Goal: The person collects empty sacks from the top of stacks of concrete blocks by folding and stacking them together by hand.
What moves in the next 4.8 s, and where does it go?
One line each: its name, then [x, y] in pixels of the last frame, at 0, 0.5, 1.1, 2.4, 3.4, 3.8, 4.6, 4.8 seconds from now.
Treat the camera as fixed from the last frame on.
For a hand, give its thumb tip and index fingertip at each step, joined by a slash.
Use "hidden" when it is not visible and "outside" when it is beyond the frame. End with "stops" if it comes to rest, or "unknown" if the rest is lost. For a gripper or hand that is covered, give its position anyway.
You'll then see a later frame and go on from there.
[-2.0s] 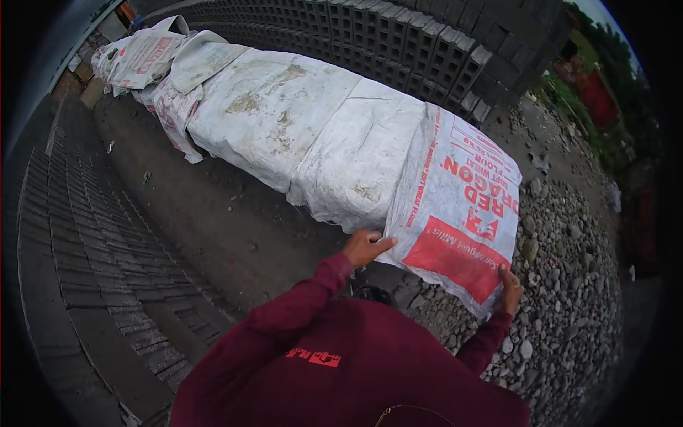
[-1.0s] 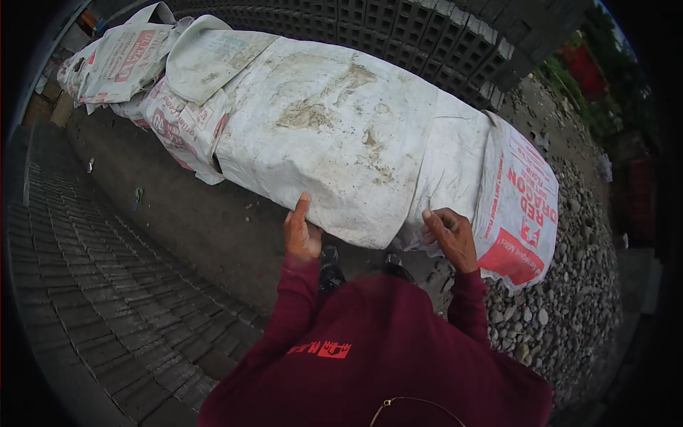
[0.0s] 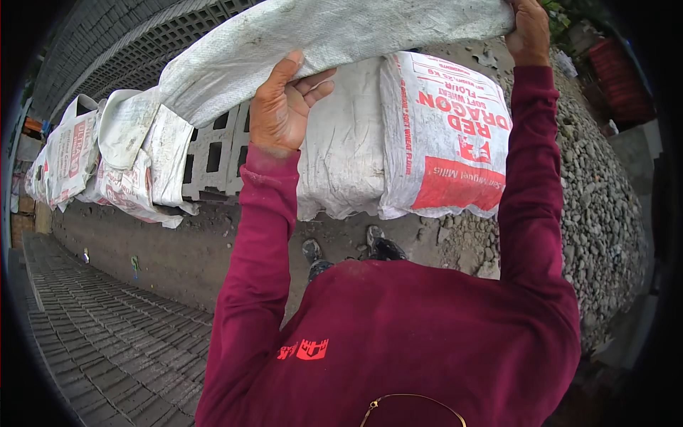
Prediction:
Red Dragon flour sack: [446, 133] [446, 133] hidden [441, 99] hidden hidden hidden hidden
stained white sack: [331, 37] [425, 24] [451, 132] [452, 60] [356, 135] [348, 129] stops
white sack with blue print: [128, 126] [128, 126] [128, 126] [128, 126] [128, 126] [128, 126] [150, 117] [162, 110]
left hand: [292, 60]/[301, 52] outside [420, 180]/[423, 184] [329, 39]/[338, 38] [293, 214]/[290, 206] [141, 206]/[142, 207] [137, 151]/[142, 144] [130, 147]/[141, 140]
right hand: outside [545, 18]/[537, 5] [535, 187]/[533, 180] [514, 106]/[508, 98] [455, 196]/[467, 186] [481, 200]/[482, 199] [142, 105]/[158, 103] [164, 95]/[171, 89]

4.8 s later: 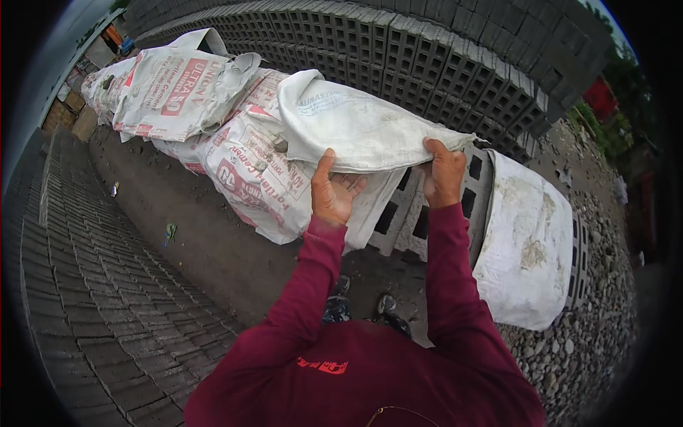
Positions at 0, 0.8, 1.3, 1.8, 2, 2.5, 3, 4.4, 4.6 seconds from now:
white sack with blue print: [363, 126] [555, 127] [531, 264] [523, 250] stops
Union cement sack: [261, 176] [261, 176] [261, 176] [261, 176] [261, 176] [251, 178] [230, 195] [176, 227] [185, 229]
torn Union cement sack: [179, 92] [179, 92] [179, 92] [179, 92] [179, 92] [179, 92] [157, 101] [136, 242] [143, 236]
left hand: [333, 154]/[334, 148] [510, 85]/[507, 71] [505, 309]/[512, 311] [412, 296]/[414, 292] [298, 216]/[293, 211] [266, 192]/[264, 175] [132, 133]/[141, 135] [159, 254]/[164, 248] [157, 251]/[168, 245]
right hand: [431, 135]/[430, 130] [645, 163]/[646, 155] [568, 325]/[566, 321] [527, 356]/[523, 355] [541, 348]/[539, 347] [296, 158]/[311, 146] [279, 202]/[285, 198] [177, 219]/[181, 220] [185, 222]/[189, 230]

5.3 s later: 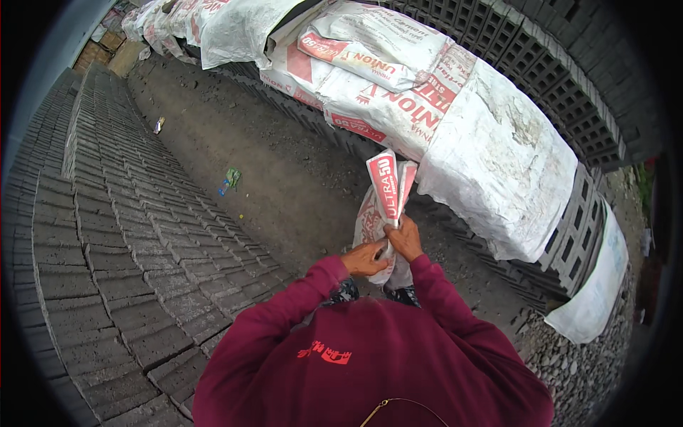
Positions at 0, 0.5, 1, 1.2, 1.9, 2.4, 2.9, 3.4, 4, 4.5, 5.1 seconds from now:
wrinkled dirty white sack: [502, 160] [502, 160] [502, 160] [502, 160] [502, 160] [502, 160] [513, 176] [618, 160] hidden [584, 279] [587, 266]
Union cement sack: [390, 213] [402, 229] [395, 227] [386, 231] [371, 231] [403, 246] [475, 297] [479, 350] [470, 360] [471, 361] [471, 354]
Union cement sack: [371, 45] [375, 46] [326, 90] [299, 147] [332, 243] hidden hidden hidden hidden hidden hidden
left hand: [385, 257]/[385, 243] [350, 66]/[364, 47] [245, 198]/[242, 188] [230, 253]/[228, 245] [329, 228]/[325, 224] [398, 216]/[392, 211] [484, 203]/[487, 197] unknown
right hand: [388, 226]/[390, 220] [415, 248]/[417, 244] [405, 240]/[409, 237] [397, 236]/[398, 231] [373, 232]/[375, 232] [412, 262]/[415, 252] [473, 332]/[480, 323] [476, 369]/[481, 365] [463, 380]/[467, 379] [467, 381]/[470, 380] [465, 374]/[469, 375]

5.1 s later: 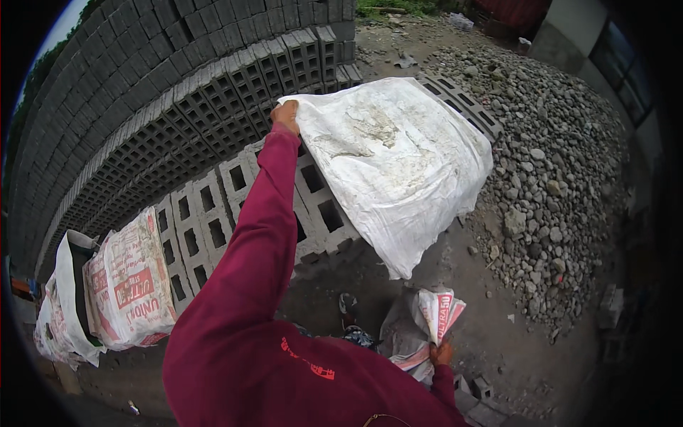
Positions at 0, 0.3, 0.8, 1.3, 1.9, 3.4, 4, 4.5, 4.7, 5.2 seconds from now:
wrinkled dirty white sack: [395, 160] [389, 157] [374, 184] stops
Union cement sack: [422, 329] [420, 330] [433, 305] [418, 327] [325, 355] [252, 413] outside [277, 402] [287, 388] [279, 366]
Union cement sack: [137, 283] [137, 283] [137, 283] [158, 272] [148, 278] [184, 364] [257, 401] hidden hidden hidden
Union cement sack: [98, 294] [98, 294] [98, 294] [98, 294] [98, 294] [98, 294] [98, 294] [98, 294] [98, 294] [111, 302]
left hand: [308, 97]/[309, 95] [318, 87]/[317, 91] [176, 271]/[180, 267] [134, 328]/[141, 332] [130, 324]/[135, 329] [220, 407]/[230, 409] outside/[284, 411] [251, 416]/[268, 413] [169, 350]/[175, 348] [118, 328]/[126, 325]
right hand: [433, 348]/[440, 342] [431, 349]/[438, 344] [451, 330]/[458, 326] [456, 332]/[464, 333] [359, 366]/[364, 365] [271, 412]/[280, 405] outside [301, 413]/[309, 413] [311, 415]/[320, 412] [302, 393]/[312, 387]

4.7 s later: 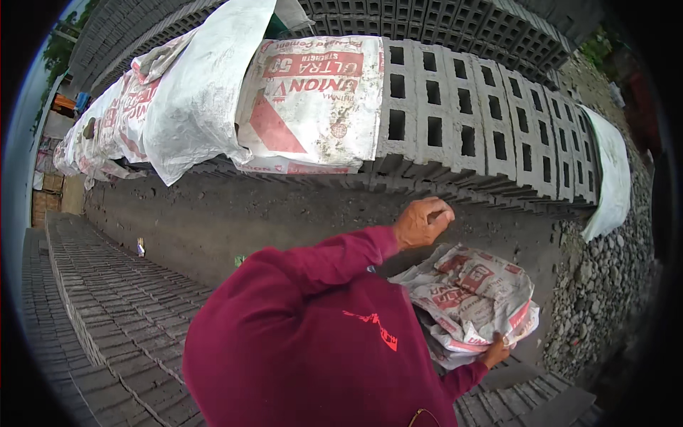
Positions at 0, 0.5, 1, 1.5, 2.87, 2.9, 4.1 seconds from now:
Union cement sack: [472, 301] [484, 273] [488, 284] [477, 310] [545, 325] [547, 324] [542, 389]
Union cement sack: [312, 104] [316, 108] [407, 64] [449, 121] [598, 282] [598, 285] hidden
left hand: [440, 219]/[441, 219] [269, 156]/[274, 157] [505, 88]/[524, 84] [397, 44]/[389, 39] [625, 297]/[624, 295] [621, 300]/[620, 298] [563, 394]/[561, 396]
right hand: [497, 333]/[500, 331] [506, 306]/[510, 303] [508, 309]/[513, 310] [500, 341]/[505, 341] [573, 334]/[568, 337] [577, 333]/[572, 336] [553, 401]/[549, 402]

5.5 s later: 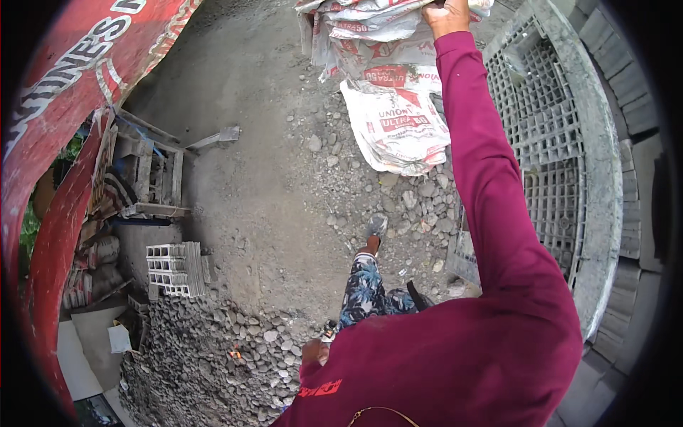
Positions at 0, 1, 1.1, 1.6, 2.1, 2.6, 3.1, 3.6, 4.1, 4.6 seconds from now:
Union cement sack: [379, 32] [400, 121] [400, 121] [400, 121] hidden hidden hidden hidden hidden hidden
left hand: [320, 338]/[321, 337] [295, 261]/[298, 259] [303, 251]/[305, 249] [385, 306]/[383, 305] [463, 366]/[461, 363] outside outside [534, 417]/[533, 416] [562, 397]/[560, 396] [587, 371]/[586, 371]
right hand: [437, 4]/outside [422, 199]/[426, 201] [422, 239]/[425, 241] outside outside outside outside outside [572, 423]/[572, 422] unknown

